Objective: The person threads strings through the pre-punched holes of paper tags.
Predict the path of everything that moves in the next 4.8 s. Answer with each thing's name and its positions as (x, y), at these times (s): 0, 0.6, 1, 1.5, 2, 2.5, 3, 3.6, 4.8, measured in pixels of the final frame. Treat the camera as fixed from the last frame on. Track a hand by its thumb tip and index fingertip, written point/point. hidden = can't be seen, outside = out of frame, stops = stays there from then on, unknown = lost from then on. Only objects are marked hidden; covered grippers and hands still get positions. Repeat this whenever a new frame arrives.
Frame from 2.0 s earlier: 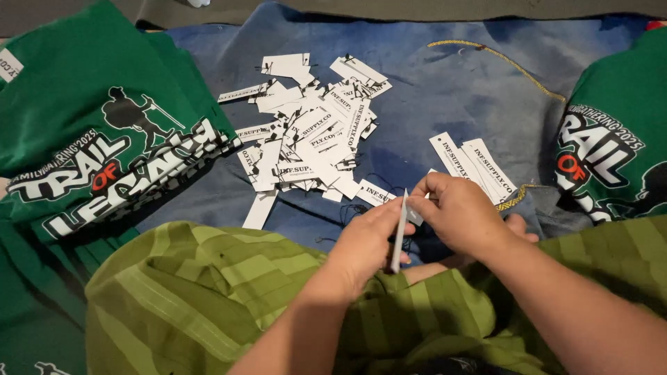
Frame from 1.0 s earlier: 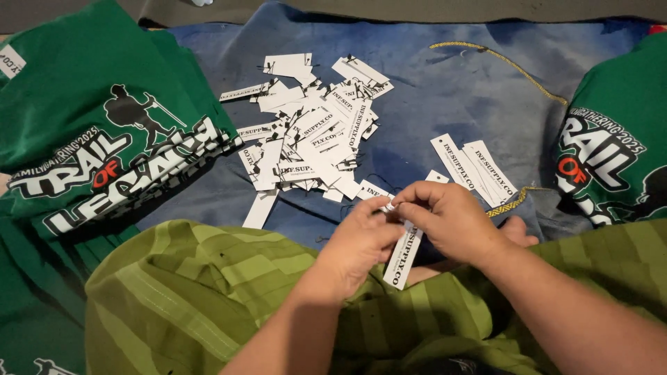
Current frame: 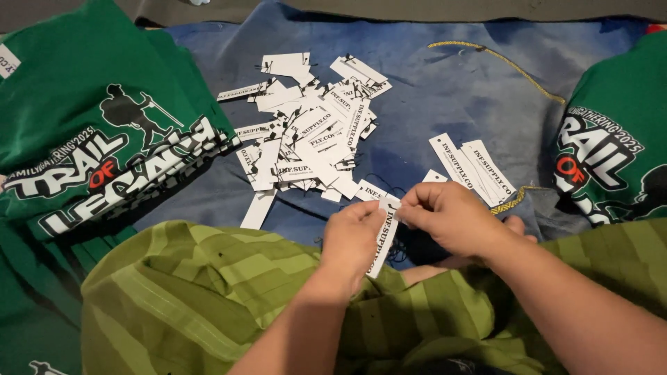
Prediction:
thin black string: (391, 207) (393, 203) (389, 203) (384, 203) (389, 200) (386, 202) hidden hidden (369, 200)
left hand: (380, 210)/(379, 207) (387, 204)/(390, 211) (391, 200)/(397, 212) (380, 203)/(383, 210) (379, 202)/(388, 206) (374, 198)/(383, 200) (382, 196)/(398, 216) (380, 194)/(387, 201) (372, 203)/(382, 201)
right hand: (409, 216)/(406, 222) (401, 209)/(400, 214) (393, 212)/(394, 220) (395, 212)/(392, 217) (394, 212)/(391, 219) (404, 207)/(400, 213) (392, 214)/(391, 218) (390, 208)/(386, 210) (386, 215)/(372, 200)

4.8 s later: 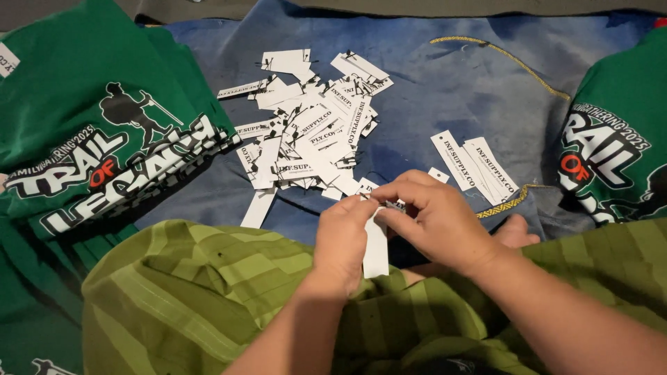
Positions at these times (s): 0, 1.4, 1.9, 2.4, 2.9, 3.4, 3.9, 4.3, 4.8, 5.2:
white paper tag: (375, 243) (381, 245) (394, 245) (323, 145) (321, 131) stops
white paper tag: (438, 175) (438, 175) (438, 175) (422, 196) (408, 208) (359, 209) (356, 206) (369, 212) (368, 212) (365, 208)
thin black string: (370, 199) (381, 202) (391, 207) hidden hidden hidden hidden hidden hidden hidden
thin black string: hidden hidden hidden hidden hidden hidden (407, 216) (397, 207) (392, 211) (388, 213)
left hand: (373, 203)/(383, 200) (379, 200)/(383, 197) (386, 213)/(387, 215) (383, 197)/(329, 154) (394, 211)/(378, 189) (367, 196)/(367, 197) (380, 212)/(377, 201) (397, 219)/(390, 215) (386, 224)/(387, 226) (386, 213)/(388, 224)
right hand: (387, 214)/(373, 199) (389, 209)/(403, 217) (399, 210)/(407, 215) (437, 195)/(436, 181) (425, 225)/(424, 199) (379, 252)/(383, 251) (419, 229)/(417, 225) (408, 208)/(400, 206) (425, 215)/(409, 179) (395, 225)/(388, 218)

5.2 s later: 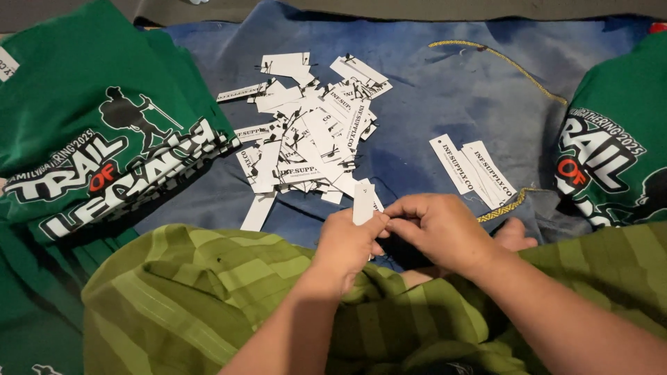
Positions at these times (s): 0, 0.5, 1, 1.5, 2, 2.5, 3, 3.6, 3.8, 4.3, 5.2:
white paper tag: (363, 210) (387, 216) (394, 233) (390, 218) (375, 237) (379, 229) (384, 243) (368, 229) (368, 227) (377, 219) (402, 243)
thin black string: (386, 216) (396, 198) (400, 197) (401, 200) (387, 216) (383, 217) (380, 211) (376, 202) (375, 199) (386, 192) (383, 206)
left hand: (384, 215)/(385, 227) (389, 221)/(397, 202) (395, 229)/(400, 200) (385, 224)/(392, 202) (383, 209)/(385, 209) (379, 206)/(384, 206) (375, 200)/(378, 202) (360, 207)/(361, 203) (357, 208)/(360, 200) (368, 202)/(373, 195) (381, 211)/(384, 197)
right hand: (393, 227)/(386, 220) (397, 204)/(404, 206) (405, 197)/(416, 201) (403, 201)/(415, 208) (392, 214)/(406, 220) (392, 210)/(398, 222) (393, 213)/(387, 215) (384, 229)/(396, 243) (384, 232)/(389, 241) (398, 202)/(393, 202) (401, 216)/(398, 220)

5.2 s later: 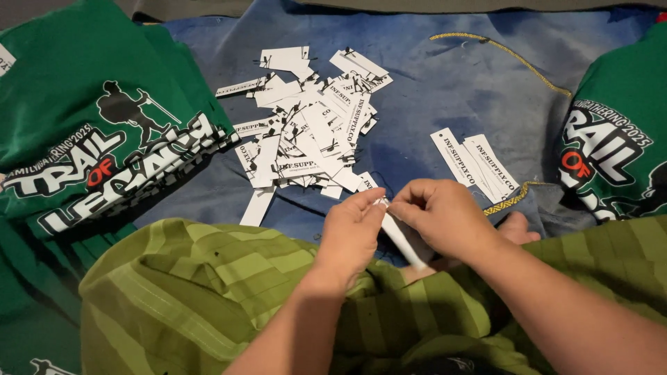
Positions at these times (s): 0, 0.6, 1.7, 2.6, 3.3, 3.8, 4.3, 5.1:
white paper tag: (402, 240) (409, 244) (383, 227) (376, 233) (375, 236) stops
left hand: (381, 207)/(385, 193) (388, 215)/(376, 194) (383, 193)/(385, 200) (375, 197)/(384, 204) (393, 194)/(392, 202) (370, 198)/(378, 208) (379, 193)/(393, 211) (378, 202)/(382, 210)
right hand: (401, 212)/(399, 216) (402, 210)/(401, 217) (392, 208)/(387, 207) (399, 209)/(397, 213) (395, 213)/(386, 212) (399, 209)/(394, 214) (389, 217)/(386, 220) (390, 215)/(394, 219)

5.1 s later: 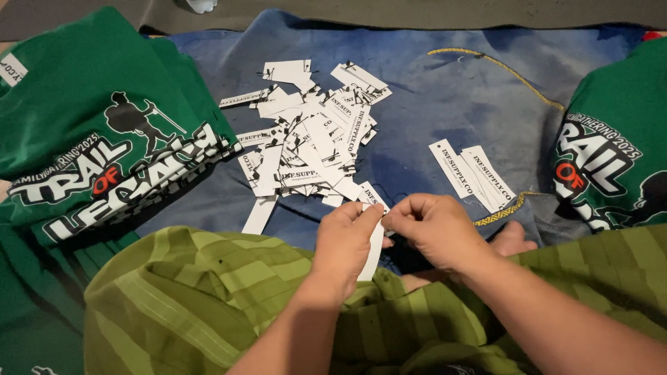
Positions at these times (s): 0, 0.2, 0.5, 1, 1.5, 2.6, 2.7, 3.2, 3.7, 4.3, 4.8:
white paper tag: (373, 247) (375, 239) (374, 238) (373, 242) (374, 246) (371, 249) (372, 249) (387, 252) (379, 241) (363, 242) (374, 233)
thin black string: (382, 211) (385, 206) (381, 206) (385, 213) (384, 213) (376, 215) (377, 215) (380, 210) (383, 206) (357, 203) (358, 202)
left hand: (379, 209)/(383, 216) (380, 208)/(384, 208) (372, 210)/(372, 207) (376, 202)/(379, 209) (389, 221)/(386, 216) (376, 211)/(382, 210) (378, 210)/(382, 207) (390, 229)/(390, 227) (386, 212)/(371, 202) (363, 208)/(356, 195) (360, 205)/(356, 194)
right hand: (391, 221)/(394, 225) (397, 211)/(399, 216) (397, 211)/(398, 216) (397, 227)/(395, 232) (401, 211)/(399, 218) (377, 218)/(388, 224) (379, 216)/(390, 223) (399, 209)/(398, 214) (391, 211)/(392, 198) (396, 215)/(393, 205) (458, 183)/(456, 173)

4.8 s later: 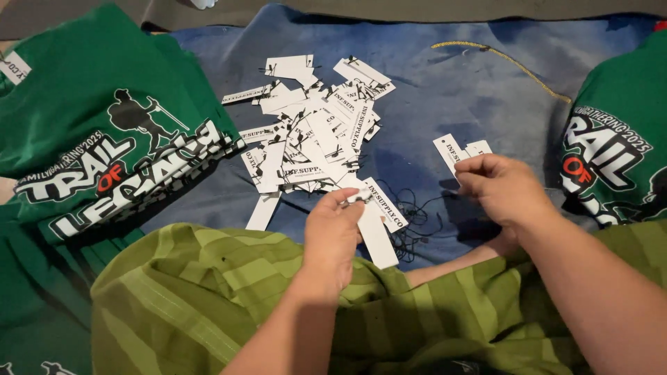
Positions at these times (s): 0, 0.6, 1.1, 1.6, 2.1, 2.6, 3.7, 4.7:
white paper tag: (374, 230) (316, 151) stops
white paper tag: (385, 205) (385, 205) (385, 205) (385, 205) (385, 205) (385, 205) (389, 216) (394, 241)
thin black string: hidden (413, 211) (405, 210) (402, 222) (343, 190) hidden hidden hidden
left hand: (360, 202)/(356, 191) (309, 192)/(287, 186) (392, 226)/(396, 224) (396, 227)/(396, 223) (322, 199)/(332, 200) (381, 223)/(385, 228) (366, 200)/(364, 198) (374, 214)/(376, 218)
right hand: (459, 179)/(457, 169) (430, 233)/(428, 226) (422, 207)/(418, 204) (409, 224)/(407, 225) (435, 195)/(436, 201) (462, 155)/(462, 164) (405, 222)/(403, 222) (396, 211)/(401, 216)

